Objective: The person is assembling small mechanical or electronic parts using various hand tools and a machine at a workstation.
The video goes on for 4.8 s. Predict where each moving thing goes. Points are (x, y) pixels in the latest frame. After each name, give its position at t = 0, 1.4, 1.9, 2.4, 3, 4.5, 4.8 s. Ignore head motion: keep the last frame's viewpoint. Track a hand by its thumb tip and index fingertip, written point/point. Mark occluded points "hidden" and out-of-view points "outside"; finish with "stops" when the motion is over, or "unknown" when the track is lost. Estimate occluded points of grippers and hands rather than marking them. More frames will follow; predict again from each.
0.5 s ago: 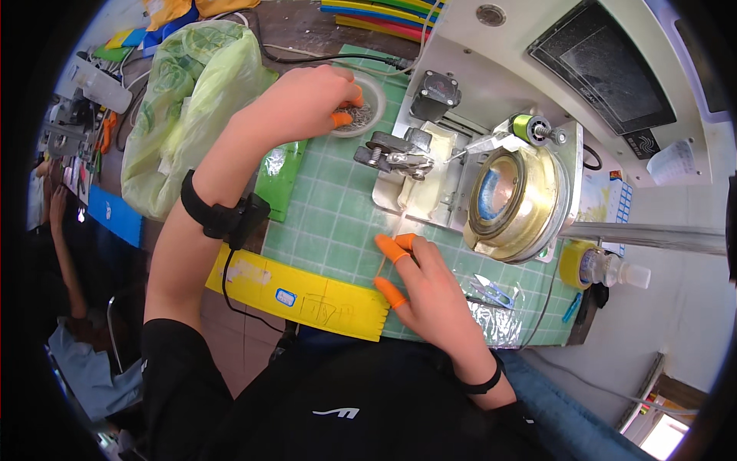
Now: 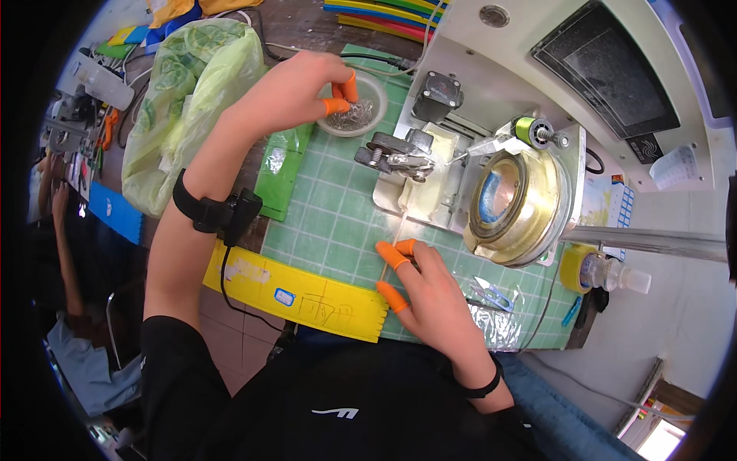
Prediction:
small silver metal part: hidden hidden hidden hidden (348, 95) (419, 276) (427, 230)
left hand: (339, 105)/(341, 94) (349, 106)/(345, 96) (345, 110)/(350, 102) (343, 92)/(341, 85) (339, 93)/(346, 80) (393, 288)/(400, 282) (373, 174)/(381, 166)
right hand: (387, 288)/(385, 246) (388, 290)/(385, 248) (389, 290)/(386, 248) (392, 291)/(394, 246) (412, 296)/(411, 259) (408, 291)/(420, 271) (427, 238)/(425, 202)

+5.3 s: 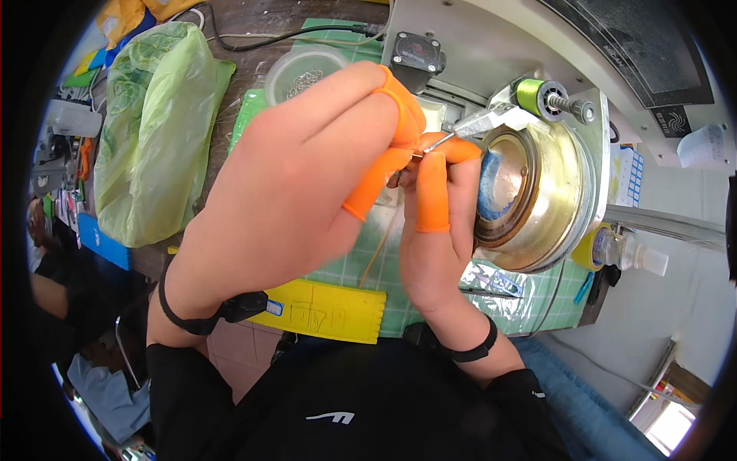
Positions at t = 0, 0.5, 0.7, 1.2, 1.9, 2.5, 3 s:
small silver metal part: (417, 153) (419, 152) (426, 145) (415, 153) (411, 147) (412, 143) (338, 138)
left hand: (371, 148)/(386, 134) (374, 156)/(395, 134) (376, 156)/(394, 130) (366, 183)/(396, 157) (360, 192)/(389, 167) (368, 181)/(390, 159) (309, 185)/(312, 166)
right hand: (428, 161)/(416, 135) (425, 170)/(419, 151) (411, 162)/(426, 147) (421, 160)/(430, 155) (412, 163)/(428, 144) (462, 161)/(425, 135) (429, 236)/(384, 241)

